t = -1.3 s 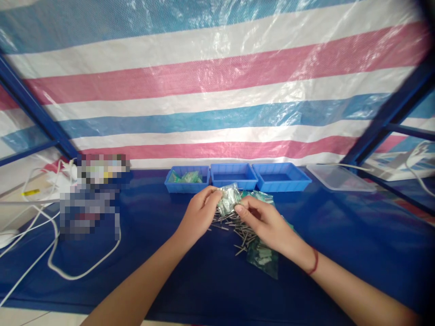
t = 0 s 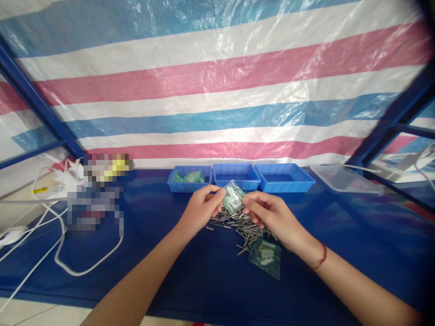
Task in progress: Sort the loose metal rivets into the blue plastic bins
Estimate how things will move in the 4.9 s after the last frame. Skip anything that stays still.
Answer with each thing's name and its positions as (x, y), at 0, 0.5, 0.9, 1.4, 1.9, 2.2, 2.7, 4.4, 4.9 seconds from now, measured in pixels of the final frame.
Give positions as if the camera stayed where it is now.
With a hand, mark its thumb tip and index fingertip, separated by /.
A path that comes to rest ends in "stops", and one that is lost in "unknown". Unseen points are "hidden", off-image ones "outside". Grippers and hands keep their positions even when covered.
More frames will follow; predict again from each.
small green plastic bag of parts: (233, 197) (235, 197) (236, 197) (183, 170) hidden hidden hidden hidden hidden
small green plastic bag of parts: (265, 257) (265, 257) (265, 257) (265, 257) (264, 254) (263, 243) (245, 208) (202, 170) hidden
left hand: (228, 190)/(227, 197) (232, 195)/(230, 195) (233, 201)/(232, 200) (182, 171)/(177, 165) (210, 187)/(212, 184) (255, 227)/(255, 224) (242, 207)/(237, 217) (196, 170)/(197, 166) (206, 178)/(206, 173)
right hand: (243, 200)/(243, 206) (246, 197)/(245, 195) (244, 202)/(250, 198) (247, 201)/(247, 193) (266, 272)/(272, 252) (270, 248)/(275, 251) (250, 208)/(258, 217) unknown

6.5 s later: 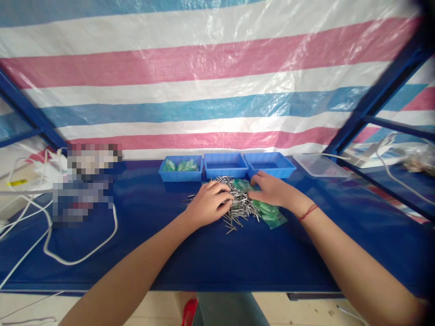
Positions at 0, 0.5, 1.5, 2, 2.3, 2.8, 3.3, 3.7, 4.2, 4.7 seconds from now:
small green plastic bag of parts: (247, 187) (253, 183) (229, 183) (226, 183) (215, 170) (183, 165) hidden hidden hidden hidden
small green plastic bag of parts: (269, 213) (269, 213) (269, 213) (269, 213) (269, 213) (269, 213) (262, 206) (255, 189) (236, 183) (230, 182)
left hand: (232, 201)/(234, 200) (230, 198)/(233, 195) (223, 186)/(224, 193) (221, 183)/(223, 181) (208, 174)/(210, 171) (181, 166)/(179, 167) (189, 168)/(187, 163) (195, 171)/(193, 165) (231, 196)/(231, 188) (222, 187)/(222, 197)
right hand: (250, 192)/(251, 188) (253, 187)/(249, 175) (236, 181)/(235, 185) (235, 181)/(230, 179) (235, 182)/(233, 176) (246, 201)/(254, 204) (262, 214)/(257, 204) (262, 197)/(250, 191) (238, 190)/(235, 186) (238, 183)/(245, 194)

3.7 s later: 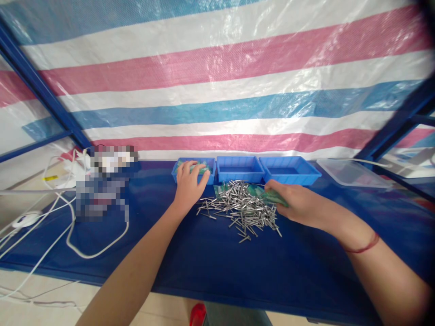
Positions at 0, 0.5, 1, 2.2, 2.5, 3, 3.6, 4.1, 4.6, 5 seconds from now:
small green plastic bag of parts: (273, 196) (253, 189) (246, 187) (198, 159) (198, 167) hidden hidden hidden hidden hidden
small green plastic bag of parts: hidden (291, 222) (291, 222) (291, 222) (291, 222) (300, 217) (289, 187) (250, 197) (243, 188) (243, 189)
left hand: (208, 173)/(205, 167) (246, 203)/(246, 193) (236, 192)/(236, 202) (192, 162)/(189, 157) (188, 166)/(188, 167) (192, 168)/(191, 165) (192, 166)/(191, 160) (245, 201)/(247, 200) (237, 190)/(235, 192) (233, 182)/(234, 191)
right hand: (281, 205)/(267, 198) (255, 196)/(251, 192) (255, 189)/(262, 201) (258, 180)/(259, 170) (273, 214)/(277, 207) (296, 215)/(286, 211) (292, 180)/(279, 178) (257, 189)/(253, 183) (252, 191)/(248, 188) (257, 189)/(250, 185)

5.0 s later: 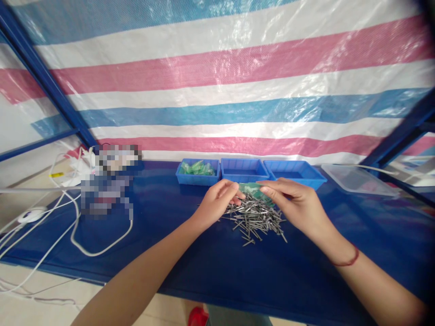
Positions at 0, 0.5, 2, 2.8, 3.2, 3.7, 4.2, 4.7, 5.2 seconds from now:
small green plastic bag of parts: (251, 191) (246, 190) (198, 166) hidden hidden hidden hidden hidden hidden
small green plastic bag of parts: hidden hidden (261, 195) (262, 190) (253, 189) (248, 192) (248, 191) (205, 165) (202, 168)
left hand: (239, 184)/(239, 193) (242, 194)/(241, 183) (258, 218)/(261, 207) (255, 218)/(258, 206) (245, 199)/(244, 186) (243, 194)/(235, 205) (240, 188)/(243, 190) (203, 164)/(203, 160) (208, 172)/(204, 163)
right hand: (263, 191)/(256, 187) (258, 192)/(253, 183) (271, 197)/(273, 199) (267, 190)/(272, 189) (266, 188)/(264, 184) (259, 189)/(258, 192) (259, 188)/(256, 189) (258, 188)/(257, 182) (264, 190)/(258, 188)

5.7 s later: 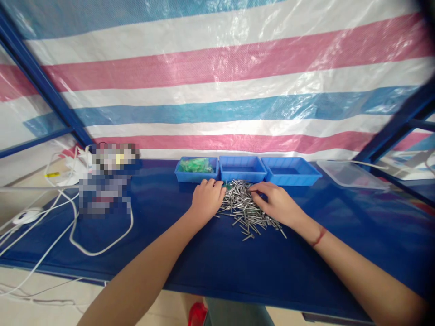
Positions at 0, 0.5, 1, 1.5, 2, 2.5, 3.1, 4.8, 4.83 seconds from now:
small green plastic bag of parts: (225, 187) (218, 188) (246, 188) (248, 188) (246, 196) (242, 186) (193, 160) (199, 166) (199, 166)
left hand: (225, 189)/(224, 184) (216, 179)/(220, 173) (236, 184)/(241, 177) (242, 189)/(243, 188) (242, 187)/(243, 188) (234, 183)/(236, 178) (186, 158)/(185, 156) (208, 172)/(209, 168) (208, 172)/(209, 168)
right hand: (253, 194)/(247, 194) (252, 195)/(246, 195) (247, 196)/(245, 198) (248, 196)/(249, 197) (255, 195)/(247, 190) (248, 195)/(251, 203) (249, 192)/(247, 196) unknown

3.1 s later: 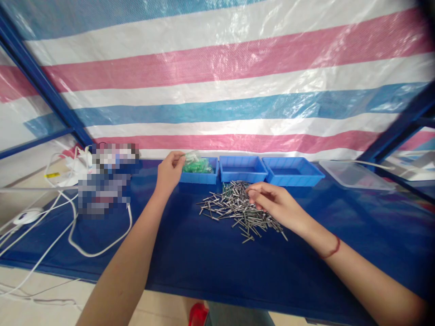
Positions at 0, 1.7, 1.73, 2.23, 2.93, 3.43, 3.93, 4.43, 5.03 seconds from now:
small green plastic bag of parts: hidden (244, 192) (244, 192) (244, 192) (244, 192) (249, 190) (250, 182) (241, 183) (237, 183)
left hand: (185, 158)/(185, 156) (207, 173)/(209, 168) (207, 173)/(209, 168) (206, 173)/(209, 170) (206, 172)/(208, 169) (209, 174)/(208, 172) (226, 181)/(227, 172) (234, 185)/(235, 191) (231, 181)/(231, 182)

